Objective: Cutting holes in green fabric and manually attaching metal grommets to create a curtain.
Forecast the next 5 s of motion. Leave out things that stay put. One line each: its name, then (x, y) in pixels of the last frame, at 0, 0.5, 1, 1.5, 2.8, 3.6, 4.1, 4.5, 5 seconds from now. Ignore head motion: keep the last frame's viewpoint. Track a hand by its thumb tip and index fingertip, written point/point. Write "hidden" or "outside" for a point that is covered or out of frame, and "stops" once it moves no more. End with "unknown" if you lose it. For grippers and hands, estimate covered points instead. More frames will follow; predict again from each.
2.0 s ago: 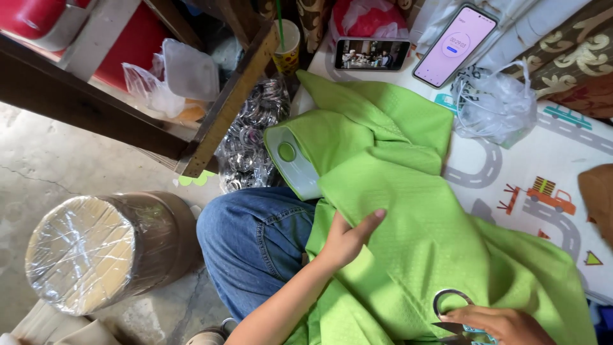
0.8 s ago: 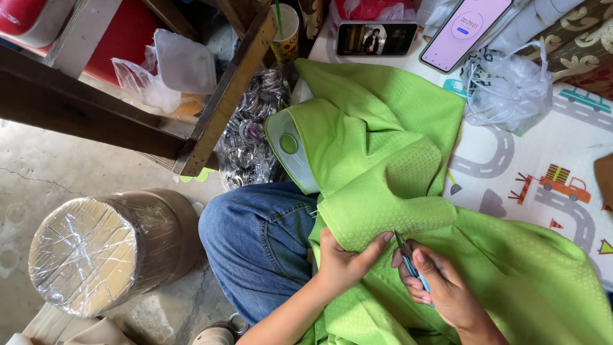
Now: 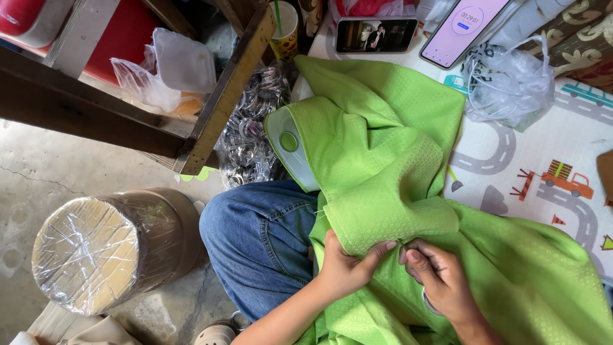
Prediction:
blue-handled thread snips: (405, 251) (408, 250) (412, 253) (436, 259) (429, 271) (428, 260) (429, 257) (438, 261) (441, 263)
left hand: (388, 242)/(388, 238) (388, 245)/(389, 239) (390, 251)/(390, 243) (400, 257)/(400, 250) (393, 275)/(388, 266) (394, 264)/(377, 264) (395, 260)/(386, 262) (397, 256)/(399, 256) (400, 256)/(407, 253)
right hand: (409, 258)/(402, 265) (413, 259)/(400, 266) (419, 261)/(405, 266) (420, 260)/(418, 262) (427, 269)/(451, 248) (432, 258)/(448, 249) (429, 257)/(448, 250) (435, 258)/(456, 254) (433, 262)/(452, 254)

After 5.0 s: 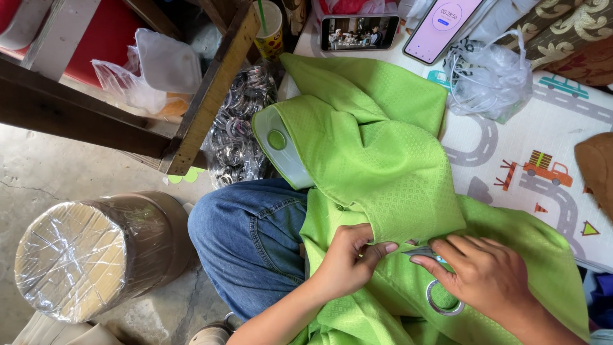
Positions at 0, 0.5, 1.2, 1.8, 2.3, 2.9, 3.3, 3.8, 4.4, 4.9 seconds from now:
blue-handled thread snips: (429, 255) (432, 262) (439, 267) (443, 267) (444, 266) (443, 267) (438, 269) (431, 271) (434, 266) (425, 267)
small green fabric circle: hidden hidden (422, 251) (424, 250) (426, 246) (430, 249) (425, 241) (431, 243) (443, 244) (442, 241)
left hand: (389, 249)/(395, 246) (393, 250)/(399, 246) (402, 254)/(409, 244) (401, 251)/(408, 240) (402, 251)/(407, 243) (404, 252)/(409, 249) (399, 247)/(405, 240) (403, 250)/(399, 257) (420, 254)/(418, 234) (414, 244)/(415, 228)
right hand: (421, 254)/(439, 246) (420, 261)/(436, 255) (425, 266)/(437, 260) (430, 267)/(442, 253) (428, 266)/(442, 259) (427, 265)/(437, 261) (426, 270)/(446, 249) (425, 277)/(440, 265) (429, 274)/(444, 270) (427, 276)/(432, 267)

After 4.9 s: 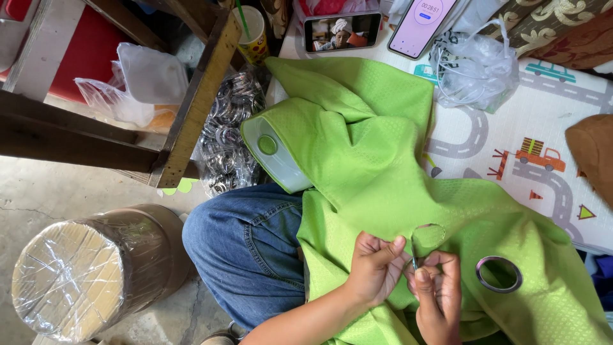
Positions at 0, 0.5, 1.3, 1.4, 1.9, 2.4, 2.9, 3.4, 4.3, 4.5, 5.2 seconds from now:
green curtain fabric: (404, 211) (398, 210) (400, 209) (400, 209) (399, 210) (383, 205) stops
blue-handled thread snips: (416, 265) (439, 283) (454, 254) (454, 253) (454, 256) (418, 249) (415, 246) (431, 258) (396, 272) (407, 256) (430, 239)
silver metal grommet ring: hidden hidden hidden hidden hidden hidden hidden hidden (337, 266) (359, 268) (373, 233)
small green fabric circle: (428, 239) (386, 235) (391, 263) (391, 263) (388, 267) (321, 245) hidden hidden hidden hidden hidden
left hand: (401, 243)/(401, 227) (368, 223)/(361, 195) (398, 262)/(412, 221) (399, 262)/(413, 222) (401, 268)/(415, 225) (321, 259)/(316, 256) (165, 216)/(152, 203) (237, 184)/(236, 184) (323, 277)/(327, 274) (344, 287)/(347, 288) (349, 231)/(353, 238)
right hand: (418, 274)/(422, 265) (452, 287)/(420, 276) (441, 261)/(444, 249) (439, 260)/(445, 249) (437, 262)/(445, 249) (424, 259)/(409, 251) (417, 254)/(405, 241) (413, 267)/(413, 258) (373, 285)/(366, 272) (376, 270)/(375, 261) (390, 240)/(398, 228)

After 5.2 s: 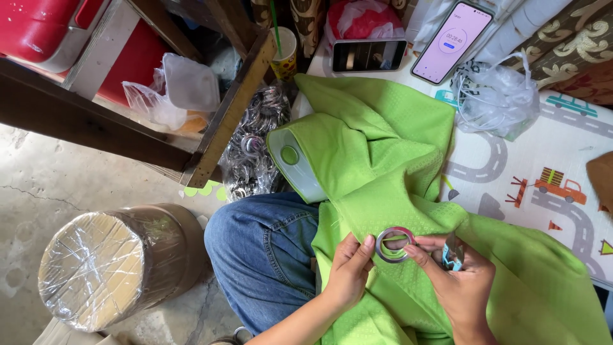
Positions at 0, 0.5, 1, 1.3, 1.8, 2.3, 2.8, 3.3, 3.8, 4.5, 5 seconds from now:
blue-handled thread snips: (451, 254) (465, 280) (461, 271) (439, 286) (423, 291) (425, 280) (454, 256) (448, 255) (454, 263) (453, 258) (577, 284)
silver metal grommet ring: (395, 244) (416, 264) (418, 270) (411, 269) (415, 274) (411, 264) (407, 252) (402, 235) (399, 236) (388, 231) (484, 282)
left hand: (370, 241)/(374, 249) (379, 253)/(395, 240) (393, 269)/(402, 252) (389, 262)/(399, 259) (393, 261)/(388, 293) (396, 263)/(411, 269) (397, 256)/(398, 258) (393, 247)/(389, 235) (404, 250)/(399, 235) (401, 254)/(394, 236) (375, 224)/(379, 211)
right hand: (411, 252)/(420, 242) (423, 262)/(431, 250) (419, 259)/(433, 250) (418, 263)/(425, 250) (424, 273)/(414, 254) (427, 266)/(418, 243) (420, 269)/(436, 254) (410, 255)/(431, 252) (408, 253)/(431, 263) (418, 250)/(442, 262) (523, 292)/(528, 258)

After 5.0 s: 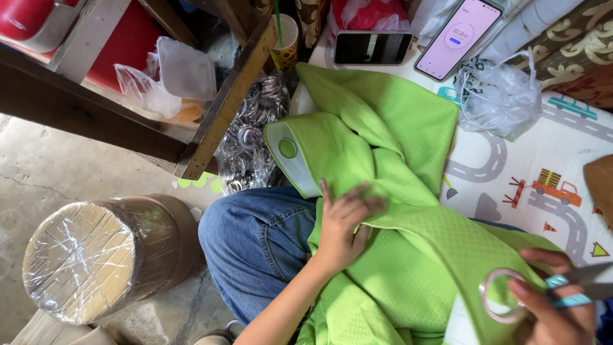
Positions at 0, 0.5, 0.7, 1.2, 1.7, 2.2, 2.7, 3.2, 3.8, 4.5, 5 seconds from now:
blue-handled thread snips: (575, 287) (586, 269) (487, 317) (411, 229) (412, 233) (394, 242) (382, 239) (383, 241) (393, 239) (398, 240) (378, 238)
silver metal grommet ring: (504, 295) (462, 214) stops
left hand: (375, 220)/(380, 207) (364, 238)/(364, 228) (364, 225)/(364, 222) (358, 230)/(364, 220) (361, 225)/(361, 220) (354, 219)/(358, 216) (356, 221)/(356, 219) (357, 223)/(357, 220) (180, 201)/(151, 185) (356, 222)/(360, 213) (351, 225)/(352, 220)
right hand: (520, 292)/(527, 259) (541, 263)/(561, 245) (487, 326)/(454, 290) (418, 229)/(410, 201) (418, 229)/(408, 204) (386, 250)/(395, 232) (378, 247)/(386, 232) (382, 244)/(386, 232) (385, 248)/(397, 234) (390, 249)/(401, 234) (373, 246)/(379, 230)

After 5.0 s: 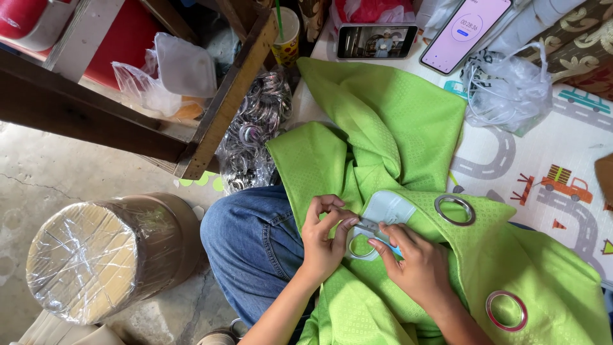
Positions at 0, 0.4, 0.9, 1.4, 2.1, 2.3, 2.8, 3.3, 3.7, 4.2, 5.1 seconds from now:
blue-handled thread snips: (381, 236) (380, 238) (442, 236) (417, 271) (390, 308) (419, 307) (433, 257) (448, 247) (398, 266) (396, 256) (394, 253)
silver metal grommet ring: (455, 209) (455, 209) (455, 209) (478, 270) (387, 268) (416, 288) (409, 293) stops
left hand: (354, 222)/(355, 218) (350, 225)/(351, 223) (237, 224)/(231, 217) (339, 203)/(371, 203) (287, 195)/(287, 187) (316, 207)/(310, 193) (327, 207)/(320, 192) (342, 213)/(335, 208) (365, 233)/(364, 231) (365, 235)/(368, 226) (377, 245)/(374, 242)
right hand: (377, 243)/(383, 227) (378, 243)/(382, 234) (453, 240)/(454, 219) (502, 331)/(487, 309) (409, 316)/(392, 296) (435, 322)/(419, 296) (409, 268)/(414, 271) (469, 247)/(421, 243) (398, 263)/(374, 256) (389, 261)/(379, 250) (395, 254)/(396, 273)

